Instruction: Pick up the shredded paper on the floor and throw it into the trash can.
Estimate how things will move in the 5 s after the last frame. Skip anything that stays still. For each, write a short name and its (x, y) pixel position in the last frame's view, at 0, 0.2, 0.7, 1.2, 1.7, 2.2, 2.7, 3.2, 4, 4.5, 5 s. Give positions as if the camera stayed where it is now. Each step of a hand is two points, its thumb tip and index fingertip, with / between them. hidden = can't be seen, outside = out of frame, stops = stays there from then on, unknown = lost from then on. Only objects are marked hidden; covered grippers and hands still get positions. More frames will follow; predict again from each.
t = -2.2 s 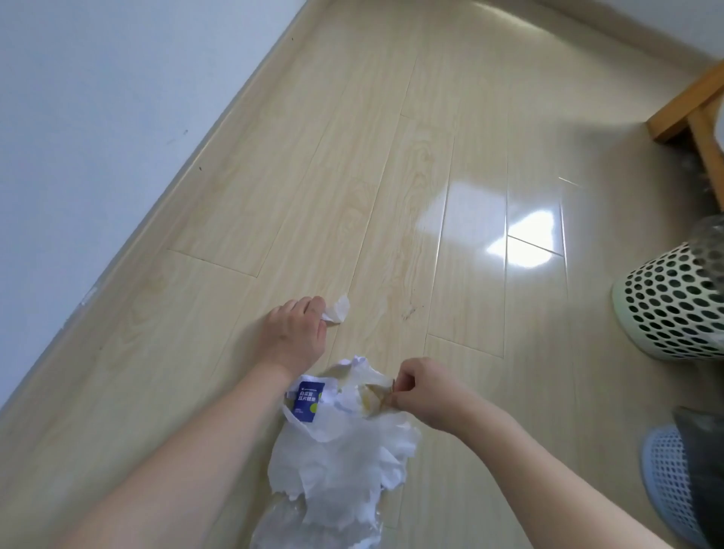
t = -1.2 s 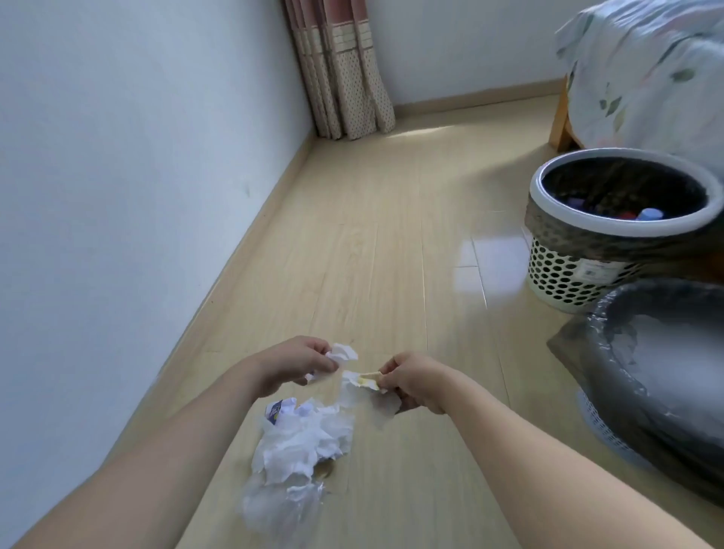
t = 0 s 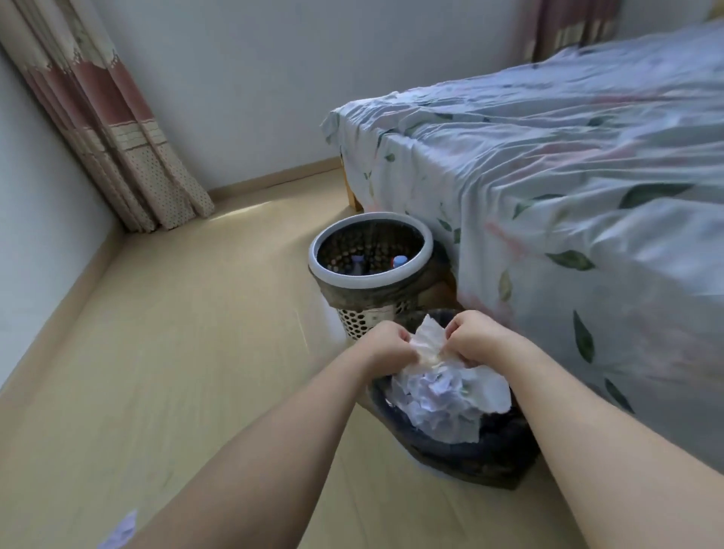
yellow-stained tissue: (430, 349) (462, 386) (462, 386) (462, 386) (462, 386) (462, 386) (462, 386) hidden hidden hidden hidden
crumpled lavender paper: (120, 530) (120, 530) (120, 530) (108, 522) (116, 525) (91, 475) (367, 352) (390, 366) (422, 386) (422, 386) hidden
torn white tissue piece: hidden hidden hidden outside outside (169, 489) (409, 368) (455, 387) (455, 387) hidden hidden
narrow white tissue strip: hidden hidden hidden hidden hidden hidden (341, 404) (348, 454) (348, 454) (306, 472) (265, 489)
left hand: (418, 359)/(414, 360) (409, 356)/(415, 347) (79, 502)/(93, 496) (91, 534)/(88, 548) (97, 539)/outside (72, 471)/(55, 502) (354, 363)/(358, 368) (371, 339)/(380, 331) (224, 447)/(238, 440) (191, 497)/(205, 494) outside/(207, 548)
right hand: (447, 346)/(441, 347) (467, 344)/(460, 342) (169, 482)/(166, 475) outside outside (177, 469)/(173, 484) (443, 343)/(445, 367) (456, 327)/(448, 318) (334, 434)/(322, 413) (328, 460)/(325, 463) (287, 522)/(270, 508)

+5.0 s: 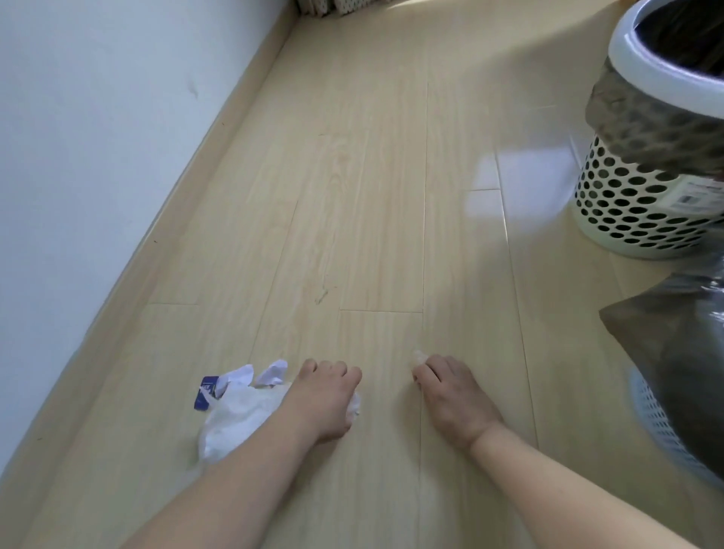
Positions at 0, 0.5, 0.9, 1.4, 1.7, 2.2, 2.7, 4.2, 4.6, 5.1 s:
narrow white tissue strip: (420, 359) (421, 350) (694, 293) hidden hidden hidden hidden hidden hidden hidden
small white tissue scrap: (354, 405) (371, 346) (520, 213) hidden hidden hidden hidden hidden hidden hidden
blue printed wrapper: (206, 393) (206, 393) (206, 393) (206, 393) (206, 393) (206, 393) (199, 387) outside hidden hidden
left hand: (352, 400)/(349, 382) (362, 340)/(372, 346) (531, 221)/(553, 223) outside (462, 205)/(490, 208) (173, 376)/(186, 360) (192, 378)/(186, 375) outside (402, 258)/(409, 266) (95, 372)/(109, 379)
right hand: (430, 396)/(417, 375) (428, 370)/(418, 371) (683, 266)/(651, 274) outside outside (231, 339)/(230, 326) (276, 360)/(279, 359) outside (586, 229)/(552, 230) (220, 392)/(236, 373)

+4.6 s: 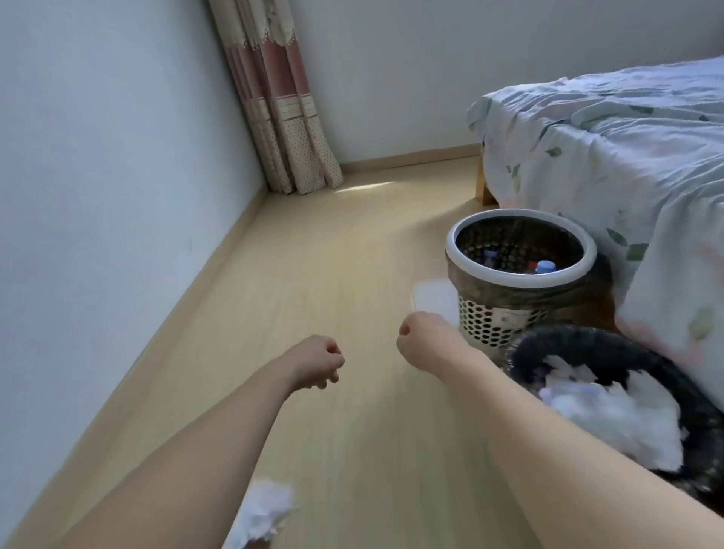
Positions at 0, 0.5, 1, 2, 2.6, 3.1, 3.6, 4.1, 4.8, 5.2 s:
folded white paper slip: (209, 484) (209, 484) (214, 473) (550, 353) (557, 396) hidden hidden hidden hidden hidden
thin white tissue piece: (209, 510) (209, 510) (212, 428) (593, 374) (596, 391) hidden hidden hidden hidden hidden
rectangular white tissue piece: (256, 510) (256, 510) (256, 510) (256, 510) (256, 510) (256, 510) (248, 489) (291, 460) (329, 381) (453, 350)
ragged white tissue bunch: (260, 509) (260, 509) (260, 509) (260, 509) (260, 509) (260, 509) (260, 509) (271, 511) (254, 423) (318, 398)
crumpled printed paper: hidden hidden hidden hidden hidden hidden hidden hidden (298, 389) (365, 490)
square white tissue sheet: hidden hidden hidden hidden hidden hidden hidden hidden (234, 459) (303, 508)
left hand: (334, 361)/(339, 366) (91, 483)/(97, 493) (201, 477)/(200, 470) (541, 350)/(534, 353) (300, 371)/(308, 374) (147, 506)/(155, 507) (184, 512)/(188, 510) (216, 533)/(217, 540) (220, 405)/(233, 408) (327, 368)/(337, 363)
right hand: (412, 339)/(404, 340) (202, 486)/(213, 472) (216, 424)/(217, 435) (609, 359)/(603, 373) (374, 351)/(368, 338) (208, 535)/(219, 503) (242, 468)/(244, 485) (278, 450)/(280, 470) (339, 359)/(342, 373) (494, 346)/(487, 357)

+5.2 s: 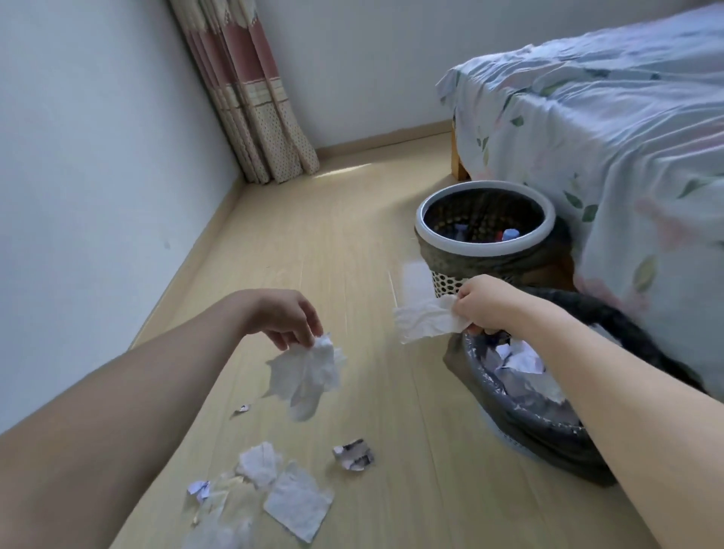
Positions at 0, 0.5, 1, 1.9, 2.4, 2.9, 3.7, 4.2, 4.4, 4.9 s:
rectangular white tissue piece: (429, 318) (578, 330) (599, 372) hidden hidden hidden hidden hidden hidden hidden
ragged white tissue bunch: (304, 374) (486, 318) (555, 372) (539, 358) stops
small white paper wad: hidden (352, 375) (352, 375) (322, 373) (335, 362) hidden hidden hidden hidden hidden
crumpled printed paper: (354, 455) (354, 455) (350, 451) (343, 445) (398, 361) hidden hidden hidden hidden hidden
clear plastic bag: (221, 535) (221, 535) (221, 535) (221, 535) (221, 535) (221, 535) (221, 535) (192, 489) (209, 441) (463, 300)
square white tissue sheet: (297, 501) (297, 501) (297, 501) (297, 501) (297, 501) (287, 507) (274, 515) (263, 479) (272, 429) (533, 318)
left hand: (308, 344)/(318, 338) (482, 283)/(485, 274) (558, 396)/(567, 386) (329, 387)/(330, 377) (331, 370)/(342, 369) (481, 309)/(483, 303) outside/(222, 524) (182, 470)/(179, 465) (188, 424)/(197, 426) (429, 291)/(440, 284)
right hand: (465, 311)/(459, 322) (635, 320)/(623, 319) (623, 321)/(601, 298) (351, 447)/(353, 450) (408, 363)/(416, 380) (549, 309)/(550, 301) (295, 508)/(297, 499) (269, 472)/(285, 481) (293, 411)/(298, 425) (565, 321)/(560, 326)

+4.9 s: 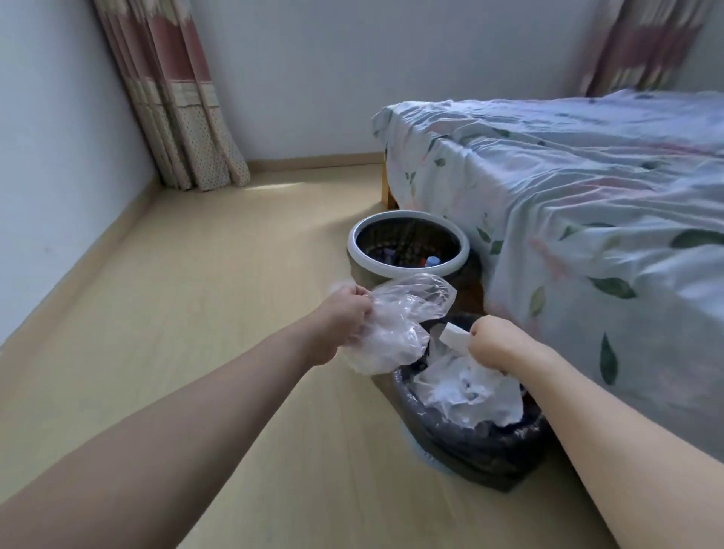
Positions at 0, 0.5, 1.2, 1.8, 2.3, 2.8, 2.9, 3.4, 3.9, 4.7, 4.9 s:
clear plastic bag: (396, 320) (467, 395) (448, 391) stops
tiny printed paper scrap: (141, 444) (141, 444) (141, 444) (141, 444) (134, 446) (125, 435) (126, 429) (392, 331) hidden hidden hidden
rounded white tissue piece: (149, 503) (149, 503) (149, 503) (149, 503) (161, 483) (132, 437) (141, 426) (440, 338) hidden hidden hidden
left hand: (364, 310)/(375, 304) (461, 388)/(451, 373) (384, 320)/(383, 315) (111, 459)/(98, 439) (128, 445)/(130, 448) (121, 434)/(120, 439) (121, 430)/(120, 434) (379, 324)/(387, 330) (370, 313)/(376, 317) outside/(76, 543) outside
right hand: (481, 341)/(477, 346) (481, 397)/(485, 385) (434, 334)/(436, 320) (167, 462)/(173, 450) (171, 463)/(173, 461) (156, 410)/(154, 419) (172, 398)/(168, 408) (461, 323)/(447, 322) (443, 331)/(436, 337) outside/(144, 547) outside

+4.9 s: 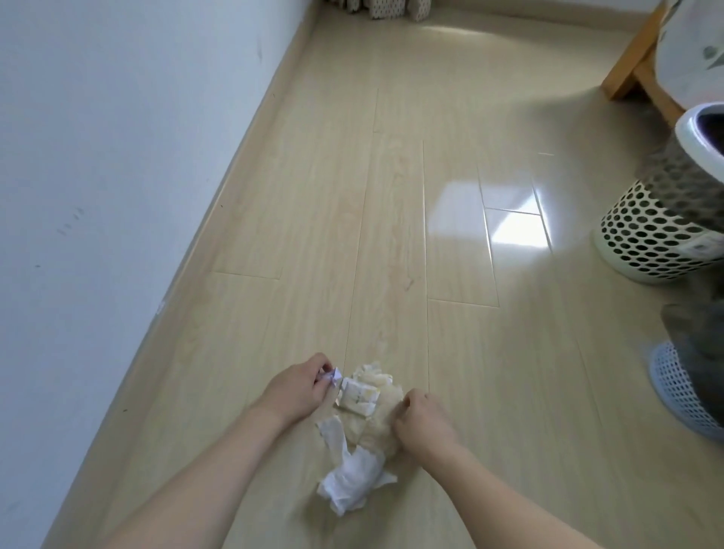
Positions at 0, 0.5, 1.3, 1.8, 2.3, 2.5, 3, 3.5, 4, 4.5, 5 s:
crumpled lavender paper: (331, 376) (320, 374) (353, 340) outside hidden hidden hidden hidden hidden hidden hidden
beige paper sheet: (384, 421) (379, 428) (425, 376) outside outside outside hidden hidden hidden hidden hidden
short white tissue strip: (333, 435) (333, 435) (333, 435) (333, 435) (333, 435) (333, 435) (333, 435) (321, 431) (349, 355) outside hidden
crumpled white tissue: (354, 480) (354, 480) (354, 480) (354, 480) (354, 480) (354, 480) (354, 480) (352, 461) (469, 369) outside outside
small whitish paper fragment: hidden hidden hidden (603, 307) (515, 306) (483, 306) (409, 305) stops
left hand: (330, 374)/(328, 374) (317, 372)/(311, 382) (356, 343)/(345, 349) outside outside outside (346, 438)/(341, 431) (299, 412)/(301, 412) (333, 353)/(333, 357) outside outside
right hand: (402, 412)/(404, 409) (396, 419)/(381, 385) (450, 355)/(441, 362) outside outside outside (412, 422)/(395, 406) (382, 442)/(382, 447) (496, 357)/(506, 362) outside outside

